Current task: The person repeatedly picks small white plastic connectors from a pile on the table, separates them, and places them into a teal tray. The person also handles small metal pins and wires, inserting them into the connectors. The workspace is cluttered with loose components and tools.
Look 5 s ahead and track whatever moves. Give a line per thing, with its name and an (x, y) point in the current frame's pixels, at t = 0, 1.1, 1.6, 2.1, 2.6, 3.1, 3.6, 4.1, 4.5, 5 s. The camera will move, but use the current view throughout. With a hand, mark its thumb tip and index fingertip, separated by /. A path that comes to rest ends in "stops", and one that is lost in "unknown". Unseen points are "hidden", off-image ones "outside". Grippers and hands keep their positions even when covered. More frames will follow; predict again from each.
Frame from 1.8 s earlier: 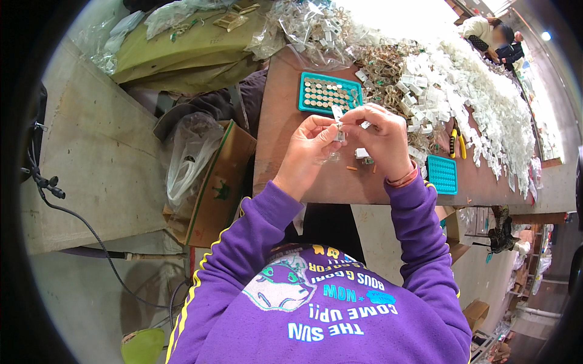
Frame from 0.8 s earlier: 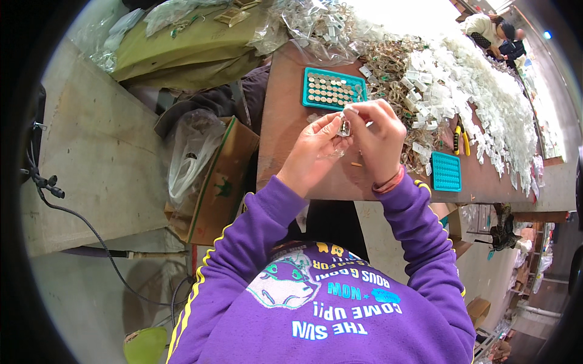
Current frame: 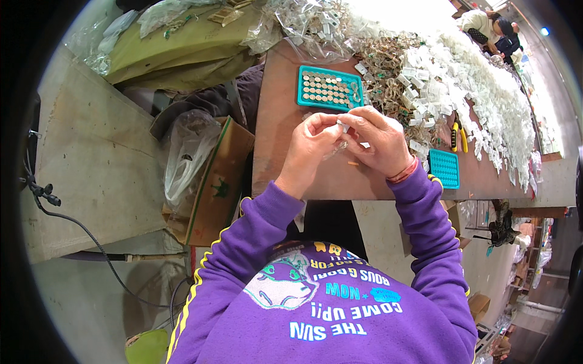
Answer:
white plastic battery case with wire: (343, 129) (327, 114) (338, 124) (341, 125) (339, 129) (344, 131) (345, 137) hidden hidden hidden
small clear plastic tab: hidden hidden (359, 120) (348, 115) hidden hidden hidden hidden hidden hidden
left hand: (336, 126)/(343, 120) (317, 114)/(323, 103) (326, 120)/(333, 111) (329, 118)/(340, 113) (329, 121)/(341, 116) (337, 123)/(347, 120) (341, 127)/(350, 125) (352, 42)/(370, 28) (349, 69)/(354, 62) (360, 54)/(355, 49)
right hand: (344, 136)/(343, 119) (345, 157)/(345, 151) (363, 124)/(360, 119) (353, 118)/(348, 115) (346, 125)/(347, 123) (356, 129)/(358, 126) (353, 135)/(356, 129) (405, 180)/(402, 178) (408, 197)/(408, 193) (376, 101)/(377, 99)

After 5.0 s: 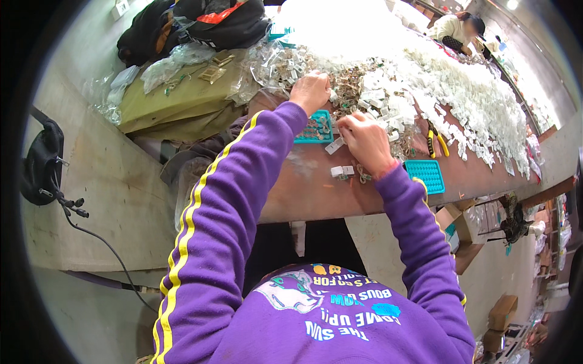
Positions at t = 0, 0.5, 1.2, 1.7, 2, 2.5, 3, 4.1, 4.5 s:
white hinged plastic battery case: hidden (277, 149) (282, 162) (286, 173) (293, 178) (300, 183) (303, 183) (301, 189) (303, 179)
coiled wire with small circuit board: (322, 126) (333, 133) (350, 146) (319, 186) (324, 203) (326, 213) (329, 216) (326, 187) (326, 206)
left hand: (327, 90)/(323, 86) (272, 134)/(271, 134) (301, 158)/(308, 151) (305, 166)/(314, 162) (310, 173)/(323, 171) (314, 180)/(327, 183) (318, 182)/(330, 182) (300, 177)/(305, 167) (309, 190)/(309, 175)
right hand: (343, 128)/(344, 126) (329, 118)/(329, 115) (345, 140)/(335, 131) (328, 183)/(322, 171) (326, 182)/(320, 171) (337, 193)/(325, 181) (334, 185)/(331, 175) (328, 179)/(330, 173) (322, 185)/(317, 185)

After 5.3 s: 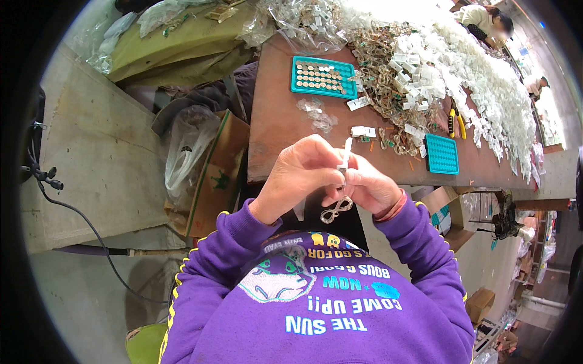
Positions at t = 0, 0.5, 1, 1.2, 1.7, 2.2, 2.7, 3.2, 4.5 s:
white hinged plastic battery case: (346, 157) (328, 134) (325, 132) (320, 129) (310, 93) (314, 82) (321, 83) (329, 82) (323, 84)
coiled wire with small circuit board: (337, 208) (333, 162) (331, 160) (331, 177) (326, 124) stops
left hand: (341, 176)/(335, 161) (330, 150)/(322, 142) (324, 149)/(317, 142) (320, 141)/(312, 136) (303, 96)/(307, 96) (307, 87)/(307, 83) (310, 87)/(312, 84) (319, 92)/(319, 88) (313, 89)/(316, 88)
right hand: (341, 173)/(332, 170) (338, 163)/(338, 160) (335, 158)/(338, 154) (330, 158)/(332, 158) (356, 117)/(355, 106) (347, 92)/(352, 92) (345, 87)/(344, 85) (336, 98)/(335, 90) (340, 80)/(345, 79)

